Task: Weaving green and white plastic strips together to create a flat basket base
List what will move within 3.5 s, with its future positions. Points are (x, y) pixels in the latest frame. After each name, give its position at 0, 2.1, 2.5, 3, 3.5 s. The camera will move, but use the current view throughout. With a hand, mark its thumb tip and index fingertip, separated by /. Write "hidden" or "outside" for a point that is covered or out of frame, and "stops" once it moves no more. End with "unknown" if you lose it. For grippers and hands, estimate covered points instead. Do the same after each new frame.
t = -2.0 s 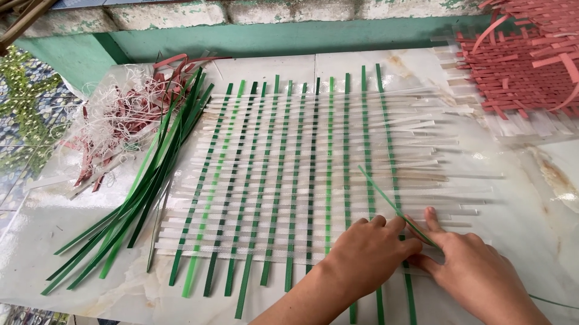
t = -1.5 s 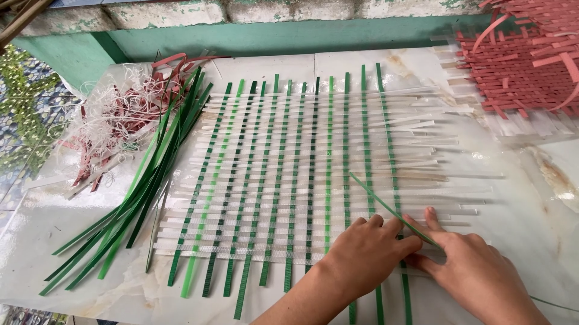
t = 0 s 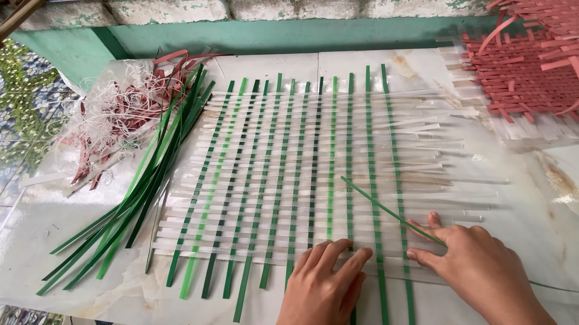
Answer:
long green plastic strip: (441, 243) hidden (420, 280) (434, 151) (402, 139)
left hand: (356, 270)/(368, 254) (375, 257)/(378, 225) (388, 285)/(378, 223) (367, 247)/(377, 217) (376, 213)/(378, 203)

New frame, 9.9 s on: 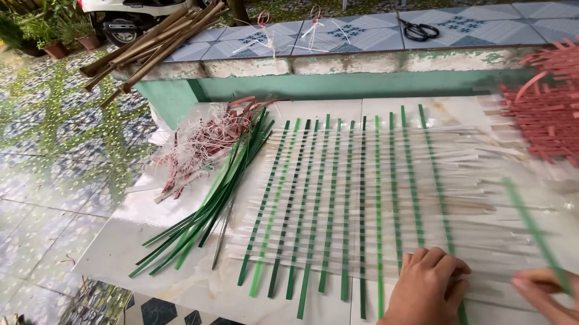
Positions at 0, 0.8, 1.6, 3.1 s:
long green plastic strip: (561, 278) (514, 272) outside outside
left hand: (464, 281)/(465, 274) (467, 279)/(469, 276) (459, 278)/(470, 274) (464, 269)/(474, 282)
right hand: (503, 278)/(505, 278) (478, 279)/(497, 294) (578, 296)/outside (545, 286)/(551, 283)

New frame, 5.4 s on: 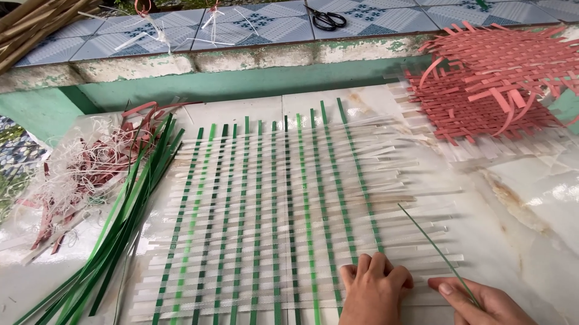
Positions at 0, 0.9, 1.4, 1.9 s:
long green plastic strip: (470, 297) (483, 290) (483, 283) (457, 261)
right hand: (444, 286)/(425, 285) (449, 272)/(437, 294) (479, 272)/(442, 285) (459, 255)/(426, 292)

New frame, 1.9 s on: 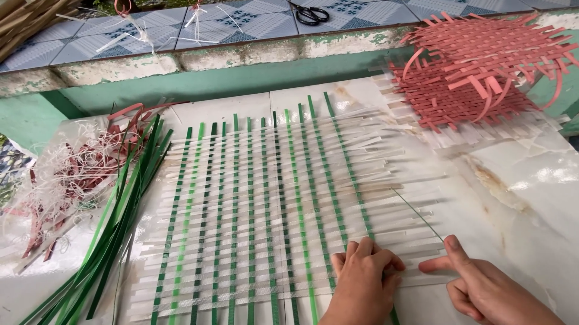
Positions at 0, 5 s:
long green plastic strip: (441, 241) (411, 279)
right hand: (443, 235)/(415, 273) (355, 253)/(352, 261)

